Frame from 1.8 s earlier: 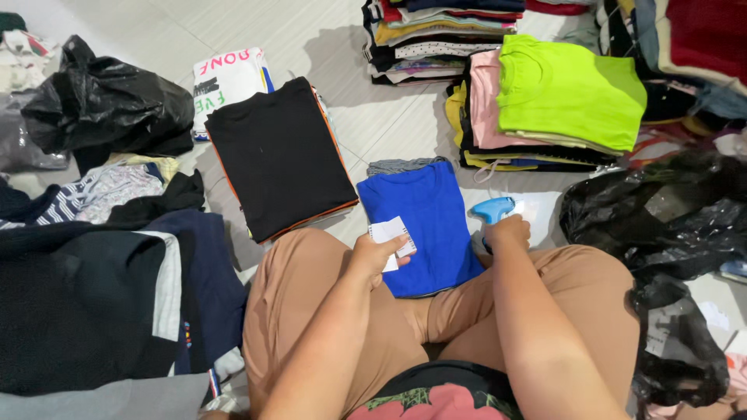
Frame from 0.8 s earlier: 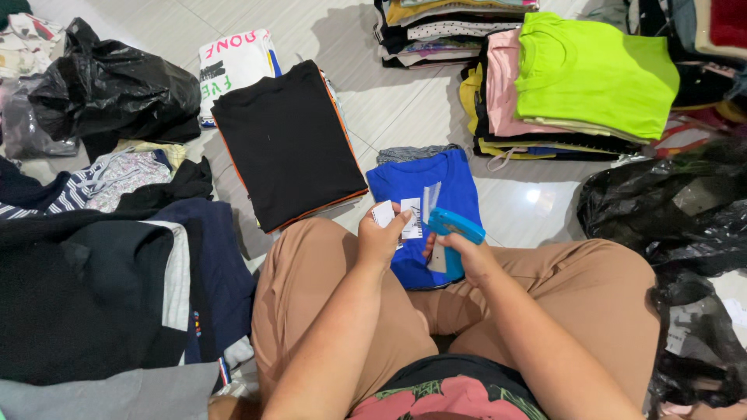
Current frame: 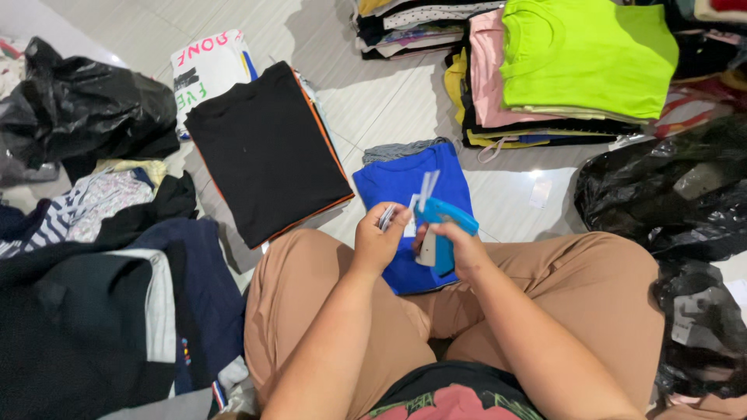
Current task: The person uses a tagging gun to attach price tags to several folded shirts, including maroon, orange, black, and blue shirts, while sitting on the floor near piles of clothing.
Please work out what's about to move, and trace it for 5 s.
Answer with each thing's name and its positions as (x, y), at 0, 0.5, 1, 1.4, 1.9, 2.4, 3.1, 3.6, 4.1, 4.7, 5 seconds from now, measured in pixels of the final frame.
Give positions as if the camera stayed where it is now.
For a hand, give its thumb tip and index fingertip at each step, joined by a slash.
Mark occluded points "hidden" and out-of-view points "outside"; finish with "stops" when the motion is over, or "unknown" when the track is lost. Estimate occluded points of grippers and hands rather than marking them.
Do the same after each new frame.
blue tagging gun: (446, 224) (510, 175) (493, 169) (463, 180) (460, 179) (460, 178) (460, 178) (460, 178) (458, 185) stops
stack of white price tags: (386, 217) (426, 170) (421, 160) (401, 171) (402, 173) (400, 171) (401, 173) (397, 169) (399, 172) (405, 173) (405, 173)
single white barcode price tag: (410, 218) (436, 188) (463, 156) (432, 173) (429, 174) (428, 172) (429, 172) (431, 174) (429, 181) (434, 187) (436, 187)
clear plastic fastener strip: (427, 187) (531, 136) (491, 135) (449, 150) (445, 151) (444, 149) (444, 150) (443, 149) (444, 156) stops
left hand: (409, 211)/(404, 209) (441, 170)/(435, 176) (446, 155)/(436, 160) (428, 167)/(416, 164) (425, 173)/(418, 165) (421, 172)/(414, 164) (422, 173)/(415, 163) (415, 167)/(415, 162) (424, 172)/(419, 172) stops
right hand: (423, 232)/(415, 231) (513, 172)/(486, 169) (482, 169)/(467, 165) (447, 182)/(442, 180) (443, 181)/(438, 184) (444, 183)/(438, 185) (445, 181)/(439, 183) (444, 180)/(436, 183) (445, 187)/(431, 193) (444, 189)/(433, 196) (449, 188)/(439, 198)

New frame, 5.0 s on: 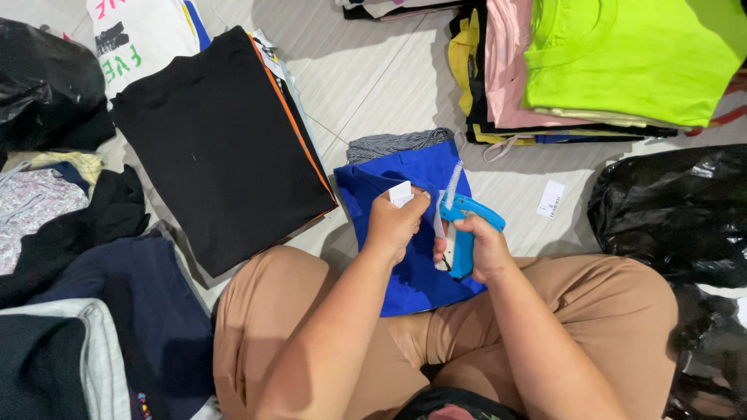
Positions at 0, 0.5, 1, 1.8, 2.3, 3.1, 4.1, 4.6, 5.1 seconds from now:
blue tagging gun: (467, 218) (463, 215) (461, 212) (462, 214) (463, 213) (456, 217) (449, 215) (455, 208) (450, 213)
stack of white price tags: (400, 195) (394, 188) (420, 202) (387, 195) (386, 192) (382, 193) (375, 225) (399, 240) (361, 213)
single white barcode price tag: (439, 217) (429, 207) (433, 187) (427, 204) (427, 203) (421, 205) (421, 201) (430, 195) (424, 198)
clear plastic fastener strip: (453, 183) (448, 177) (438, 180) (448, 180) (448, 176) (432, 183) (384, 218) (422, 235) (385, 215)
left hand: (427, 198)/(424, 198) (421, 189)/(416, 187) (442, 198)/(430, 193) (406, 193)/(411, 192) (407, 193)/(406, 185) (398, 187)/(401, 188) (409, 215)/(396, 205) (433, 235)/(429, 235) (383, 224)/(378, 201)
right hand: (455, 222)/(442, 230) (444, 227)/(429, 221) (439, 223)/(442, 218) (443, 223)/(431, 221) (446, 222)/(432, 220) (431, 224)/(427, 225) (432, 227)/(436, 226) (440, 217)/(444, 217) (432, 223)/(439, 222)

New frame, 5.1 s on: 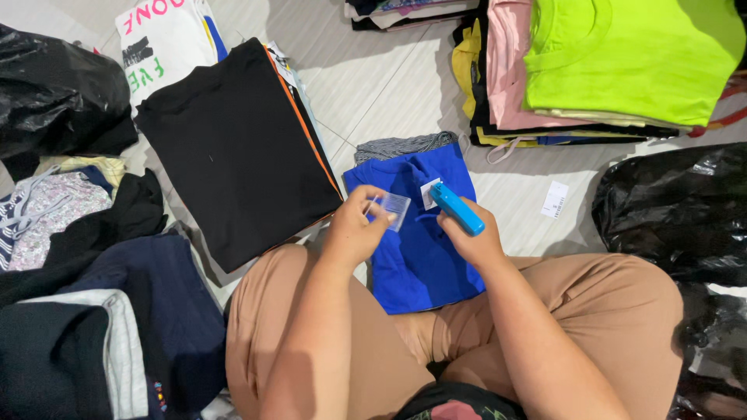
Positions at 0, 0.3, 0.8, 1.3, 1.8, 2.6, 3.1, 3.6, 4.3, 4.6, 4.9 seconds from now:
blue tagging gun: (455, 209) (448, 216) (445, 221) (440, 225) (436, 228) (441, 228) (453, 220) stops
stack of white price tags: (370, 208) (385, 216) (405, 218) (407, 221) (407, 223) (389, 217) (359, 205) (383, 195) (380, 199) (384, 202) (382, 205)
single white barcode price tag: (430, 195) (423, 197) (421, 199) (418, 201) (417, 201) (414, 204) (418, 205) (417, 204) (423, 208) (423, 210) (418, 211)
clear plastic fastener strip: (392, 210) (397, 212) (414, 205) hidden hidden (404, 211) (437, 184) (441, 178) (440, 177) (443, 180) (432, 190)
left hand: (391, 219)/(386, 197) (384, 215)/(397, 203) (397, 209)/(403, 208) (393, 216)/(403, 214) (395, 220)/(406, 215) (432, 219)/(408, 190) (378, 194)/(381, 194) (402, 190)/(401, 188) (412, 198)/(405, 196) (416, 201)/(410, 201) (413, 200)/(409, 202)
right hand: (438, 218)/(444, 218) (436, 224)/(443, 221) (432, 227)/(439, 219) (430, 231)/(439, 221) (428, 236)/(437, 222) (428, 231)/(434, 223) (432, 229)/(435, 226) (426, 226)/(422, 225) (428, 236)/(422, 234) (427, 232)/(429, 237) (430, 233)/(438, 248)

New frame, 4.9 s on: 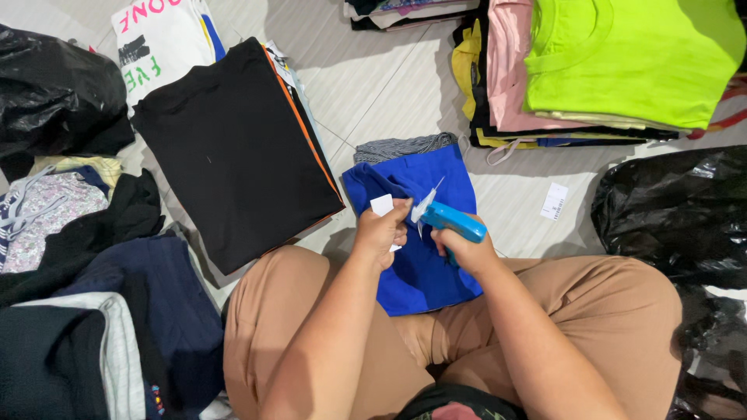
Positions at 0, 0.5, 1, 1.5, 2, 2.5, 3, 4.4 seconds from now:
blue tagging gun: (453, 223) (507, 190) (505, 199) (504, 213) stops
folded royal blue shirt: (417, 232) (419, 232) (422, 236) (422, 236) (410, 231) (444, 269) (301, 186) (230, 158)
stack of white price tags: (382, 207) (371, 181) (381, 200) (377, 230) hidden hidden hidden (195, 170)
single white barcode price tag: (418, 215) (435, 190) (435, 190) (435, 190) (435, 190) (291, 199) (92, 211) hidden
clear plastic fastener strip: (432, 192) (508, 151) hidden hidden hidden hidden hidden hidden
left hand: (412, 201)/(409, 203) (391, 171)/(396, 166) (392, 194)/(399, 178) (398, 232)/(390, 232) (483, 304)/(481, 306) (367, 264)/(380, 244) (136, 195)/(158, 191) (215, 163)/(185, 135)
right hand: (429, 235)/(438, 251) (487, 209)/(504, 199) (495, 219)/(527, 200) (473, 296)/(485, 280) (458, 242)/(461, 237) (527, 306)/(531, 289) (407, 254)/(364, 183) (241, 209)/(249, 168)

